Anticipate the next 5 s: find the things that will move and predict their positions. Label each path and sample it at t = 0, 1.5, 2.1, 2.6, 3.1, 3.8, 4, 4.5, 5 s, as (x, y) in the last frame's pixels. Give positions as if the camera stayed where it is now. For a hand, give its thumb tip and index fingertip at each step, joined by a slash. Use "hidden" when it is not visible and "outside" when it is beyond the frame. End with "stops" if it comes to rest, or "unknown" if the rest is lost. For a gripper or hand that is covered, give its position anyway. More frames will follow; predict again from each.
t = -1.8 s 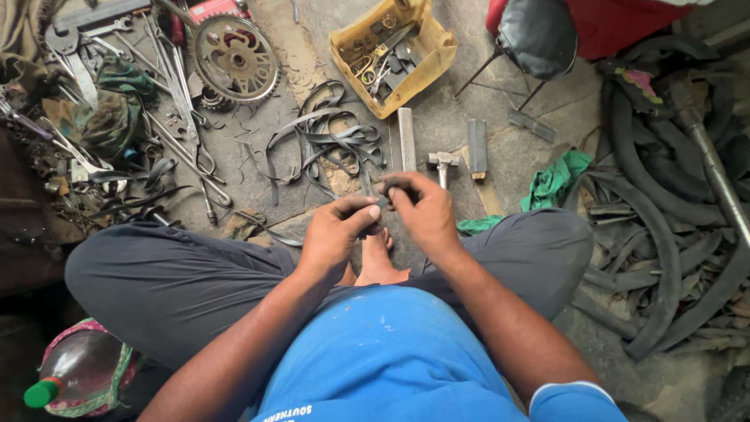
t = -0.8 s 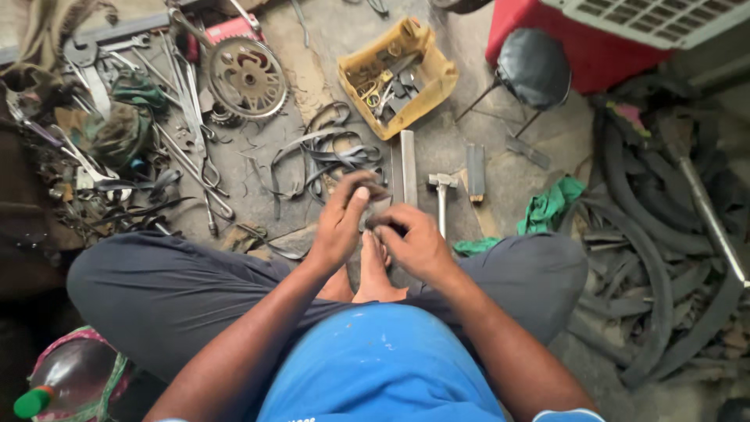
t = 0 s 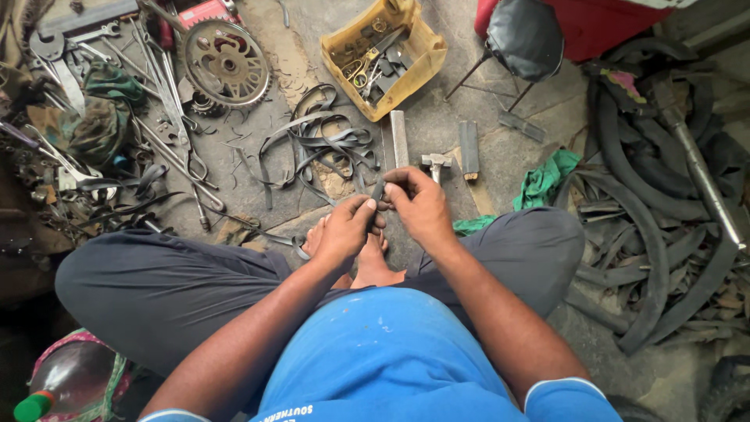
thin black rubber strip: (379, 192) (380, 199) (381, 200) (353, 219) (377, 221) (375, 224) (371, 219) (363, 213) (368, 216)
left hand: (373, 204)/(384, 208) (373, 209)/(381, 217) (374, 210)/(384, 217) (330, 168)/(346, 155) (378, 218)/(391, 224) (377, 227)/(384, 239) (375, 226)/(382, 237) (362, 218)/(368, 227) (366, 221)/(365, 231)
right hand: (391, 186)/(386, 179) (393, 191)/(388, 173) (395, 188)/(387, 177) (369, 222)/(375, 213) (381, 206)/(386, 208) (377, 212)/(382, 215) (375, 208)/(381, 214) (443, 191)/(453, 170) (519, 347)/(540, 337)

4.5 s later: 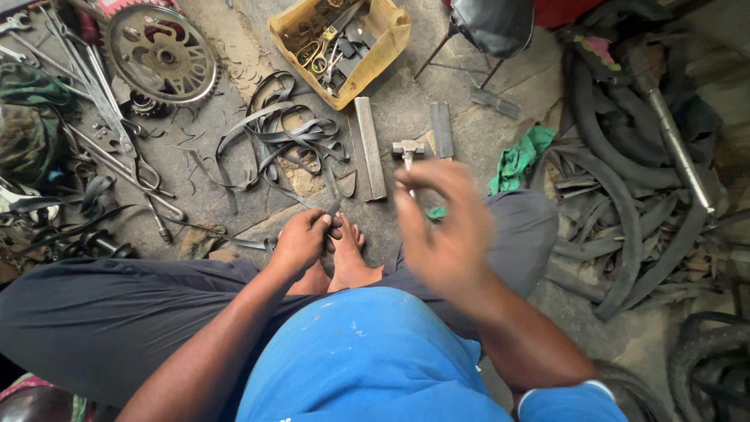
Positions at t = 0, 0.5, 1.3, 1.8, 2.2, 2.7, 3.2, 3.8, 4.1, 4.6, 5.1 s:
grey sandpaper-wrapped wooden block: (441, 130) (441, 130) (443, 130) (434, 106) (386, 155) (363, 189) (330, 233) (339, 180) (329, 248) (331, 215) (347, 176)
thin black rubber strip: (333, 210) (339, 213) (321, 222) (322, 216) (331, 215) (312, 200) (306, 206) (321, 209) (323, 210) (327, 210) (331, 211)
left hand: (332, 216)/(340, 224) (336, 219)/(337, 228) (316, 235)/(322, 225) (321, 227)/(326, 207) (324, 225)/(331, 199) (308, 210)/(312, 197) (313, 210)/(316, 197) (324, 214)/(327, 202) (311, 216)/(318, 206) (323, 220)/(328, 210) (330, 223)/(337, 208)
right hand: (403, 198)/(411, 177) outside (437, 147)/(458, 135) (438, 129)/(429, 118) (397, 140)/(378, 146) (369, 177)/(352, 175) (324, 220)/(337, 160) (334, 166)/(355, 119) (327, 216)/(336, 162) (324, 192)/(337, 142) (335, 162)/(358, 115)

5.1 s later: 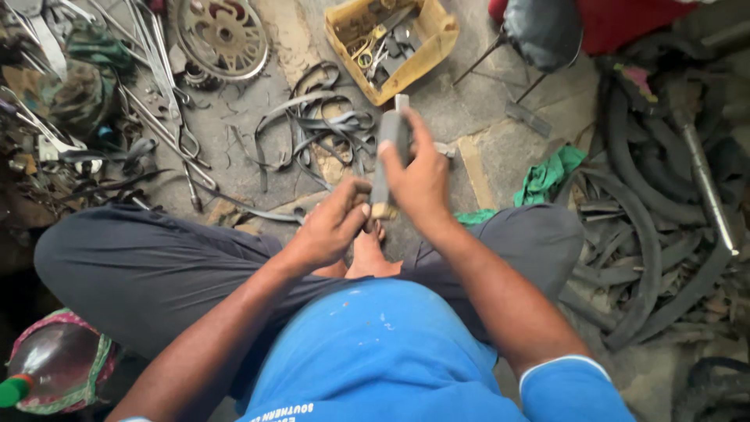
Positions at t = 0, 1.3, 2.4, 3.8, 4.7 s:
grey sandpaper-wrapped wooden block: (390, 163) (411, 142) (377, 220) (410, 186) (402, 199)
left hand: (363, 208)/(371, 195) (369, 201)/(375, 189) (362, 201)/(371, 184) (350, 197)/(356, 195) (352, 198)/(356, 188)
right hand: (380, 149)/(408, 107) (400, 136)/(432, 94) (373, 177)/(398, 125) (399, 178)/(401, 143) (391, 182)/(418, 136)

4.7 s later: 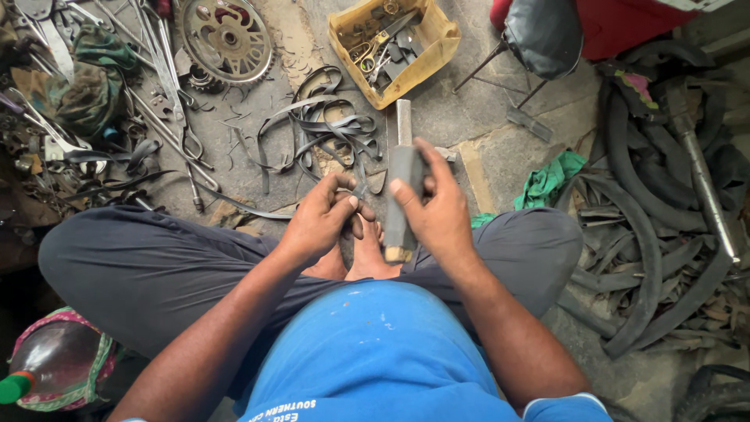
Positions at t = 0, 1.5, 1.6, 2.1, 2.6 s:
grey sandpaper-wrapped wooden block: (402, 203) (388, 219) (380, 224) (400, 171) (419, 149)
thin black rubber strip: (360, 192) (363, 184) (365, 185) (376, 192) (386, 199)
left hand: (354, 201)/(357, 192) (360, 194)/(367, 182) (365, 198)/(373, 186) (371, 204)/(377, 190) (373, 202)/(378, 192)
right hand: (392, 186)/(419, 141) (388, 184)/(416, 135) (377, 183)/(401, 134) (397, 158)/(421, 121) (409, 137)/(439, 100)

